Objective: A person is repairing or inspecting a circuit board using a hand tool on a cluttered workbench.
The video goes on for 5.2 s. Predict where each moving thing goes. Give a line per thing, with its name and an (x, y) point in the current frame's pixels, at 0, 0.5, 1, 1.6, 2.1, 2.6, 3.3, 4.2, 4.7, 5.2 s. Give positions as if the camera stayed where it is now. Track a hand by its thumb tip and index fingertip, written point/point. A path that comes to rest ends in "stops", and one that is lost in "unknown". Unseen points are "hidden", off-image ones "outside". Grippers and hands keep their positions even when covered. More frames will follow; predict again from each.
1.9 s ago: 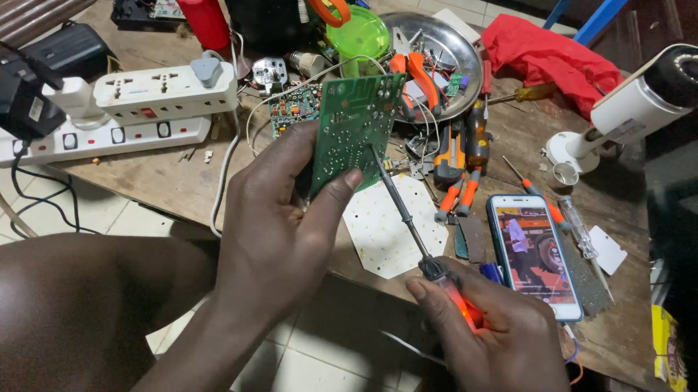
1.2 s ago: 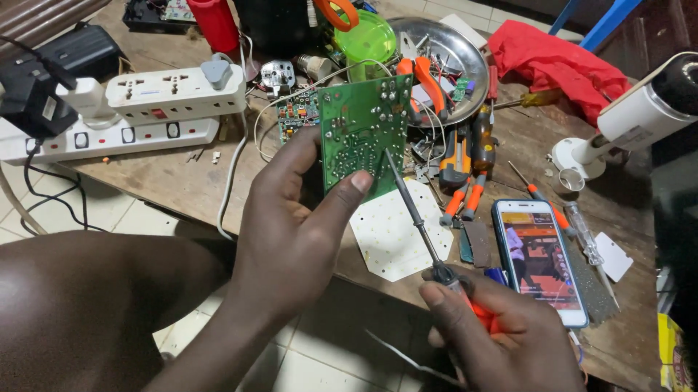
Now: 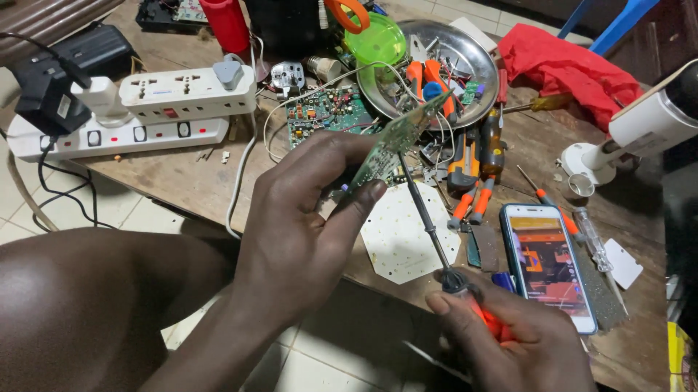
small green circuit board: (397, 146) (448, 169) (473, 206) (480, 210) (474, 205) (442, 177) (406, 151) (386, 151) stops
soldering iron with glowing orange handle: (452, 279) (476, 289) (486, 306) (488, 309) (483, 306) (466, 291) (465, 280) stops
left hand: (381, 184)/(383, 155) (410, 199)/(434, 163) (436, 232)/(462, 188) (436, 226)/(463, 191) (423, 213)/(461, 187) (391, 216)/(430, 177) (389, 198)/(395, 171) (381, 181)/(390, 133) (388, 182)/(391, 128) (385, 181)/(389, 138)
right hand: (447, 296)/(451, 287) (472, 309)/(447, 305) (493, 320)/(451, 331) (496, 328)/(447, 320) (492, 325)/(449, 330) (460, 309)/(465, 344) (452, 301)/(436, 280) stops

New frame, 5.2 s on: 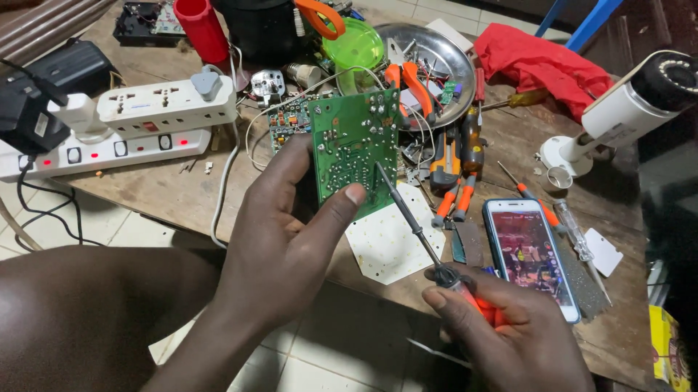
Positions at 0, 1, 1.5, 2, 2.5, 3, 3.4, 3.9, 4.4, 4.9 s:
small green circuit board: (356, 152) (432, 219) (437, 225) (416, 223) (428, 225) (403, 228) (391, 232) (347, 221) (312, 197) (318, 201)
soldering iron with glowing orange handle: (444, 274) (533, 242) (540, 234) (519, 228) (530, 236) (492, 249) (470, 263) (461, 274) (437, 304) (441, 309)
left hand: (359, 181)/(362, 139) (417, 239)/(402, 168) unknown
right hand: (432, 297)/(419, 273) (473, 271)/(484, 251) (482, 259)/(489, 250) (463, 258)/(474, 251) (472, 261)/(483, 254) (438, 272)/(454, 256) (410, 293)/(434, 265) (442, 293)/(426, 276) (437, 319)/(419, 321) (438, 324)/(423, 326)

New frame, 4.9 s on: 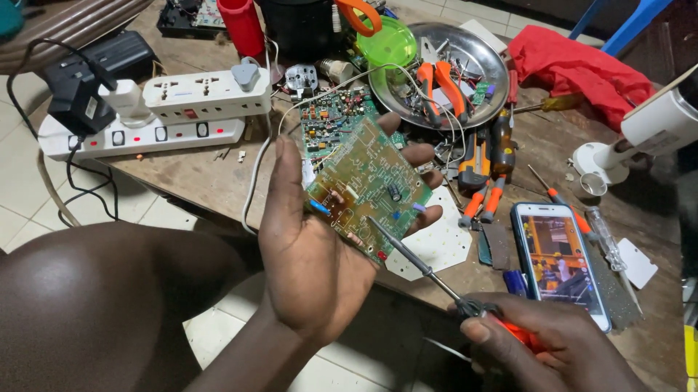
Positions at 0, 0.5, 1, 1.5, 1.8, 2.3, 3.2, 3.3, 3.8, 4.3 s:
soldering iron with glowing orange handle: (469, 308) (472, 312) (479, 313) (478, 312) (475, 313) (480, 306) (488, 309) stops
left hand: (284, 143)/(396, 118) (324, 165)/(403, 126) (343, 173)/(406, 124) (355, 180)/(401, 129) (353, 181)/(397, 127) (331, 162)/(382, 123) (336, 160)/(375, 129) (338, 162)/(375, 129) (351, 166)/(379, 127) (369, 175)/(383, 129)
right hand: (466, 323)/(449, 325) (468, 335)/(464, 307) (470, 337)/(473, 294) (468, 341)/(471, 293) (467, 341)/(470, 293) (471, 332)/(473, 291) (478, 330)/(482, 293) stops

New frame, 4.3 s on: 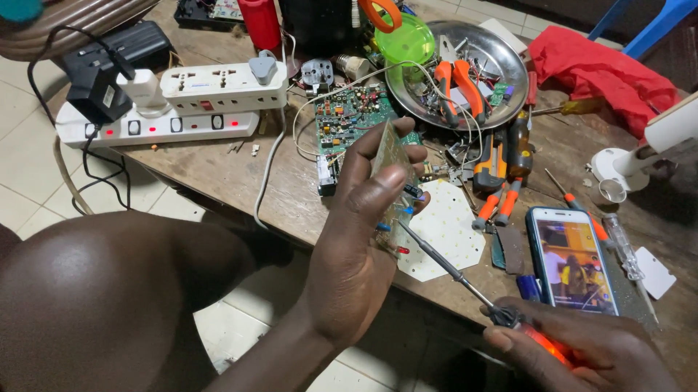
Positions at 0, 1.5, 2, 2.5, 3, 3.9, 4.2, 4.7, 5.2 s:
small green circuit board: (393, 191) (401, 196) (402, 200) (408, 211) (405, 207) (416, 194) stops
soldering iron with glowing orange handle: (502, 316) (508, 312) (508, 318) (511, 327) (502, 330) (512, 321) stops
left hand: (394, 173)/(406, 126) (383, 165)/(411, 132) (352, 139)/(430, 136) (377, 141)/(453, 151) (376, 138)/(444, 144) (404, 167)/(441, 131) (408, 168)/(437, 127) (404, 168)/(440, 129) (394, 163)/(439, 131)
right hand: (494, 339)/(496, 298) (498, 334)/(505, 299) (502, 339)/(497, 304) (502, 351)/(501, 305) (496, 359)/(495, 307) (502, 342)/(506, 306) stops

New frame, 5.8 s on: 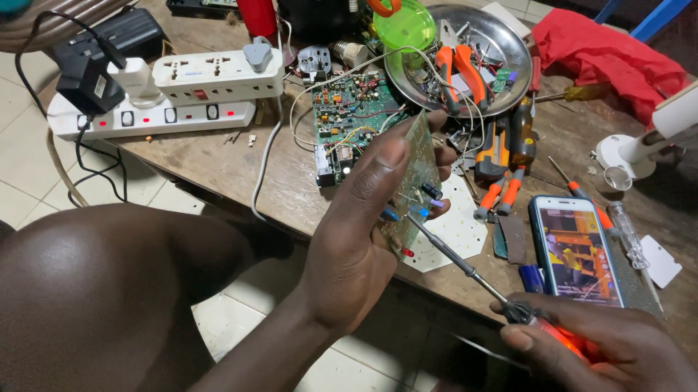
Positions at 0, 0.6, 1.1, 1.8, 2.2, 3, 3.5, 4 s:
small green circuit board: (414, 185) (413, 184) (414, 186) (412, 186) (413, 187) (408, 215) (452, 234) (480, 228)
soldering iron with glowing orange handle: (517, 311) (516, 311) (516, 310) (519, 310) (519, 311) (650, 293) (540, 252) (589, 238)
left hand: (393, 150)/(443, 117) (392, 149)/(438, 116) (391, 148)/(440, 119) (375, 140)/(436, 118) (344, 129)/(446, 118) (381, 147)/(409, 141) (431, 174)/(404, 167) (469, 229)/(473, 194)
right hand: (508, 333)/(512, 296) (507, 332)/(510, 296) (508, 333)/(513, 296) (511, 331)/(515, 297) (510, 333)/(513, 297) (607, 319)/(584, 283) (472, 294)/(500, 260) (517, 266)/(537, 254)

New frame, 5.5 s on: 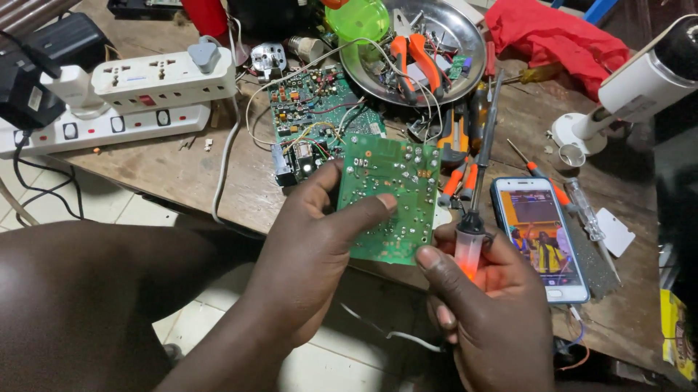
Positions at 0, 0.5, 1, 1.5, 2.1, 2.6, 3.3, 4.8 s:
small green circuit board: (388, 200) (389, 204) (392, 191) (397, 191) (336, 138) (253, 95) (267, 105) (284, 107)
soldering iron with glowing orange handle: (471, 224) (486, 221) (499, 219) (506, 222) (467, 219) (438, 234) (421, 249) (431, 254)
left hand: (393, 198)/(394, 162) (368, 179)/(359, 155) (365, 177)/(345, 158) (377, 182)/(358, 158) (351, 165)/(332, 116) (254, 115)/(245, 88) (261, 124)/(257, 98) (278, 127)/(273, 91)
right hand: (423, 254)/(435, 240) (440, 252)/(445, 235) (443, 252)/(458, 233) (448, 251)/(463, 231) (443, 247)/(439, 242) (431, 260)/(434, 252) (413, 267)/(409, 261) (423, 277)/(431, 252)

